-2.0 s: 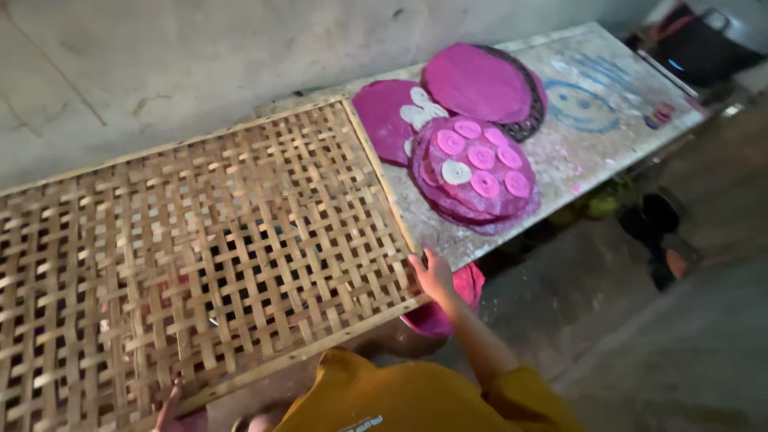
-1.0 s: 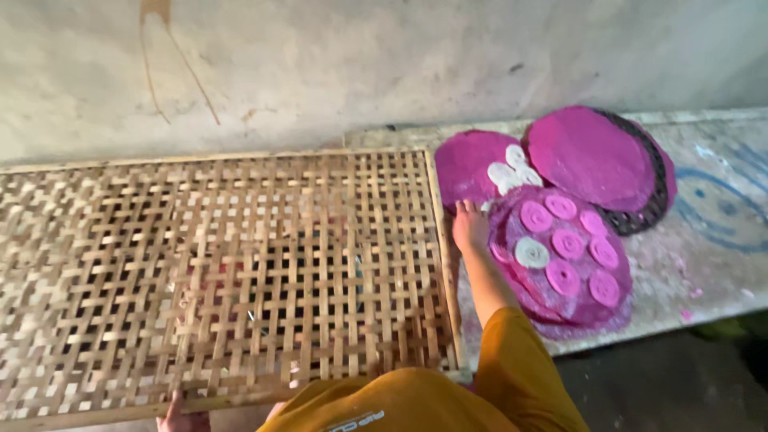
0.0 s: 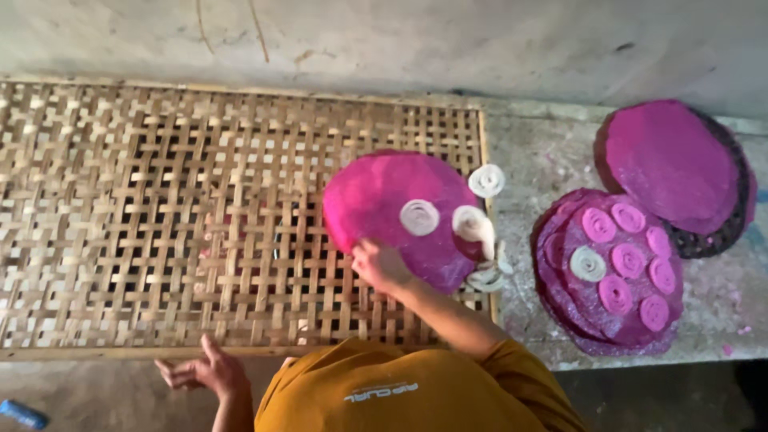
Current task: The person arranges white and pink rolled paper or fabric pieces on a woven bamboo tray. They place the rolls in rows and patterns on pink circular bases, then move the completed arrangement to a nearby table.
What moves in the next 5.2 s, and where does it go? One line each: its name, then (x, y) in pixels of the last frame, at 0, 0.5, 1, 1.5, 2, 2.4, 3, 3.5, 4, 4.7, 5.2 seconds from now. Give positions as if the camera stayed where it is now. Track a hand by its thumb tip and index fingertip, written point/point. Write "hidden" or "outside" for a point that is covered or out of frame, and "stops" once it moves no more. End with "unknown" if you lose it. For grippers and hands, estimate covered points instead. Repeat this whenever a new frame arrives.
shiny pink round sheet: (402, 220) (388, 241) stops
white spiral roll: (486, 181) (500, 187) (527, 184) (499, 110) (490, 117) (490, 117) (479, 108) (484, 101) (491, 109) stops
white spiral roll: (419, 217) (390, 249) (430, 249) (402, 243) (474, 177) (484, 144) (490, 135) stops
white spiral roll: (470, 223) (452, 236) (452, 236) (452, 236) (452, 236) (452, 236) (452, 236) (441, 223) (471, 181) (494, 162) (494, 162)
white spiral roll: hidden (468, 259) (468, 259) (468, 259) (468, 259) (468, 259) (468, 259) (468, 259) (468, 259) (450, 233) (479, 193)
left hand: (206, 334)/(156, 356) (355, 270)/(357, 251) (424, 252)/(420, 236) (402, 244)/(402, 226) (470, 215)/(468, 190) (442, 231)/(446, 209) (436, 224)/(440, 207) (440, 221)/(438, 207) (477, 216)/(473, 191) (450, 235)/(448, 222) (442, 237)/(441, 222)
right hand: (355, 257)/(352, 254) (490, 213)/(495, 209) (528, 177)/(541, 177) (497, 124)/(501, 113) (479, 180)/(472, 180) (486, 145)/(491, 134) (485, 112)/(491, 104) (492, 101)/(497, 80) (480, 187)/(470, 180) (489, 207)/(489, 207) (484, 200)/(480, 192)

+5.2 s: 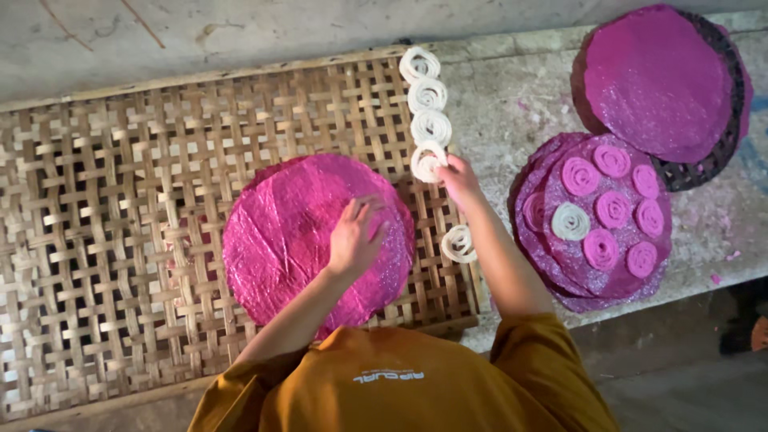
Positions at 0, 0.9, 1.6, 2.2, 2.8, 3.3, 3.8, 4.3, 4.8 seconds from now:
white spiral roll: hidden hidden (487, 227) (490, 217) (496, 209) (439, 198) (447, 199) stops
white spiral roll: (460, 244) (460, 244) (460, 244) (467, 237) (461, 250) (378, 245) (416, 240) (447, 235) (439, 236)
left hand: (386, 222)/(383, 206) (375, 231)/(375, 219) (392, 241)/(393, 228) (457, 230)/(461, 219) (458, 254)/(457, 241) (379, 249)/(375, 238) (402, 243)/(405, 228) (415, 227)/(443, 225) (428, 233)/(428, 220)
right hand: (437, 169)/(432, 160) (443, 165)/(445, 159) (493, 199)/(492, 190) (504, 229)/(506, 223) (502, 208)/(506, 193) (448, 212)/(447, 197) (422, 247)/(425, 233) (480, 251)/(473, 237) (453, 198)/(458, 190)

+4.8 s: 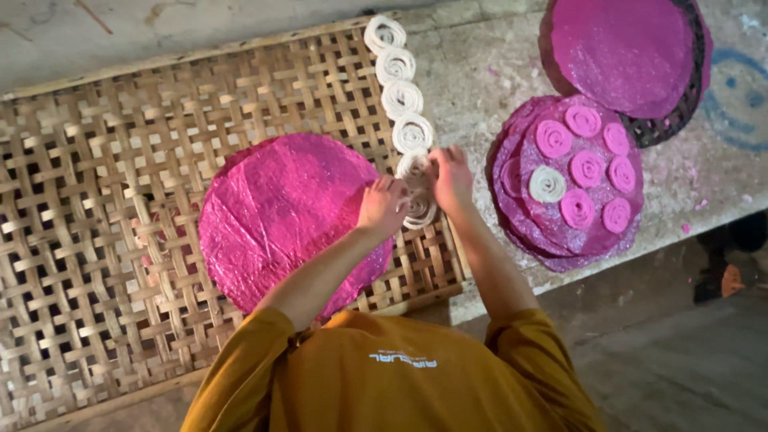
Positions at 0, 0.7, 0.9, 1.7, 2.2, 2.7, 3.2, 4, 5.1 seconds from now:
left hand: (406, 204)/(405, 192) (424, 197)/(425, 189) (422, 195)/(420, 185) (416, 190)/(418, 175) (415, 199)/(417, 178) (402, 203)/(404, 185) (416, 209)/(413, 199) (412, 200)/(413, 187) (255, 210)/(215, 191)
right hand: (428, 166)/(432, 158) (430, 207)/(426, 192) (436, 206)/(439, 190) (434, 209)/(434, 202) (436, 200)/(436, 189) (426, 204)/(425, 195) (439, 208)/(436, 199) (436, 196)/(435, 189) (412, 219)/(416, 204)

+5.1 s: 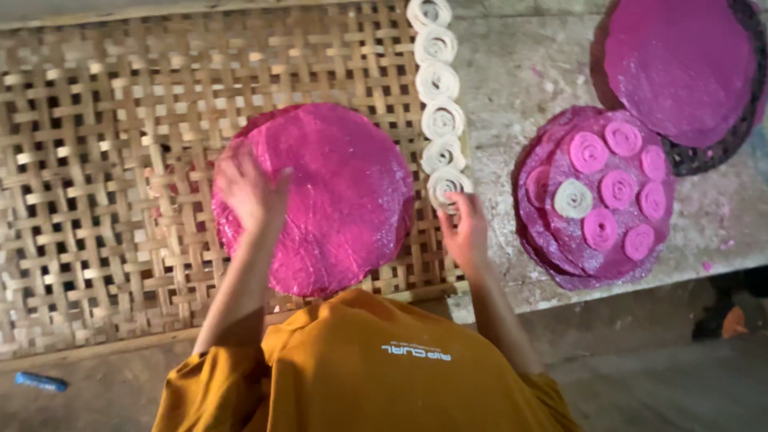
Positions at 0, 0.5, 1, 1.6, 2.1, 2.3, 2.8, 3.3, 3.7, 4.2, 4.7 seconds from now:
shiny pink round sheet: (314, 198) (328, 191) (167, 189) (106, 178) stops
white spiral roll: hidden hidden (388, 177) (416, 161) (457, 202) (456, 201) (447, 207) stops
white spiral roll: hidden hidden (349, 144) (349, 144) (343, 131) (343, 132) (439, 246) (460, 249) (441, 242) stops
white spiral roll: hidden hidden (369, 231) (369, 231) (369, 231) (369, 231) (369, 231) (368, 239) (396, 215) (387, 7) (386, 5)
white spiral roll: hidden hidden (293, 130) (293, 130) (293, 130) (293, 130) (293, 130) (293, 130) (293, 130) (291, 116) (308, 111)
left hand: (283, 172)/(247, 146) (253, 191)/(233, 179) (55, 221)/(60, 220) (289, 169)/(287, 152) (337, 130)/(331, 113) (343, 132)/(340, 115) (367, 234)/(371, 202) (359, 235)/(358, 221) (330, 191)/(322, 171) (291, 132)/(279, 118) (318, 110)/(311, 97)
right hand: (440, 210)/(447, 196) (469, 188)/(475, 178) (412, 213)/(417, 201) (437, 157)/(426, 148) (457, 202)/(472, 191) (458, 206)/(480, 191) (444, 252)/(448, 241) (462, 251)/(480, 235) (408, 207)/(400, 190) (393, 2)/outside (354, 75)/(346, 83)

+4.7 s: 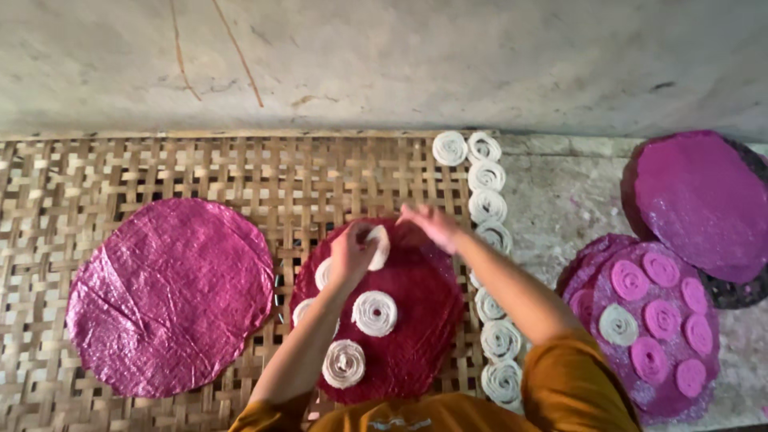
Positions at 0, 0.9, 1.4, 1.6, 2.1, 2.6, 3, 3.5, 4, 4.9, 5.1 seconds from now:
dark red-pink round sheet: (377, 310) (377, 310) (377, 310) (377, 310) (377, 310) (377, 310) (377, 310) (377, 310) (368, 307) (306, 310) (320, 308)
white spiral roll: (376, 247) (452, 176) (454, 181) stops
white spiral roll: (326, 275) (326, 275) (347, 283) (346, 282) (388, 274) (453, 209) (452, 202) stops
white spiral roll: (374, 313) (374, 313) (374, 313) (374, 313) (374, 313) (374, 313) (393, 308) (446, 231) (459, 233) stops
white spiral roll: (310, 317) (310, 317) (310, 317) (310, 317) (310, 317) (310, 317) (310, 317) (310, 317) (338, 320) (459, 265) (459, 265)
white spiral roll: (343, 362) (343, 362) (343, 362) (343, 362) (343, 362) (343, 362) (343, 362) (343, 362) (328, 364) (294, 367) (349, 349)
left hand: (379, 239)/(373, 226) (333, 294)/(320, 278) (337, 291)/(328, 280) (337, 288)/(326, 276) (392, 282)/(385, 269) (364, 318)/(356, 300) (397, 320)/(385, 304) (294, 338)/(269, 317) (317, 327)/(317, 327) (270, 345)/(270, 325) (299, 337)/(298, 313)
right hand: (412, 205)/(403, 210) (459, 174)/(464, 162) (455, 176)/(466, 164) (458, 175)/(466, 162) (413, 247)/(407, 261) (455, 210)/(460, 192) (414, 292)/(405, 299) (445, 234)/(452, 216) (343, 323)/(343, 310) (374, 310)/(379, 288) (362, 327)/(358, 315)

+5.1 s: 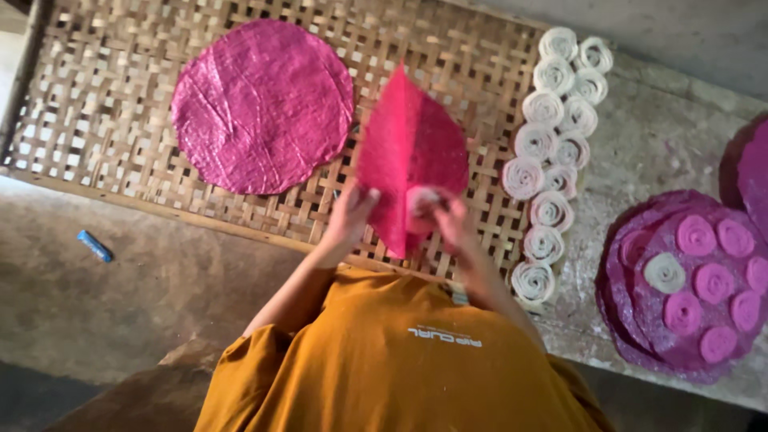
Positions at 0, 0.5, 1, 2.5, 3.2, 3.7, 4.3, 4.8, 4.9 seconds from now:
dark red-pink round sheet: (408, 158) (352, 170) (311, 180) hidden hidden hidden hidden hidden hidden
white spiral roll: (421, 208) (518, 214) hidden (722, 293) stops
stack of pink sheets with pink rolls: (686, 283) (686, 283) (686, 283) (686, 283) (642, 296) (645, 301) (607, 272) (596, 261) (598, 261)
left hand: (369, 191)/(373, 170) (286, 180)/(282, 179) (252, 146)/(245, 143) (450, 155)/(451, 136) (632, 220)/(636, 196) (632, 224)/(629, 217) (587, 204)/(591, 187) (573, 204)/(574, 189) (578, 209)/(578, 193)
right hand: (427, 203)/(423, 194) (518, 217)/(533, 195) unknown

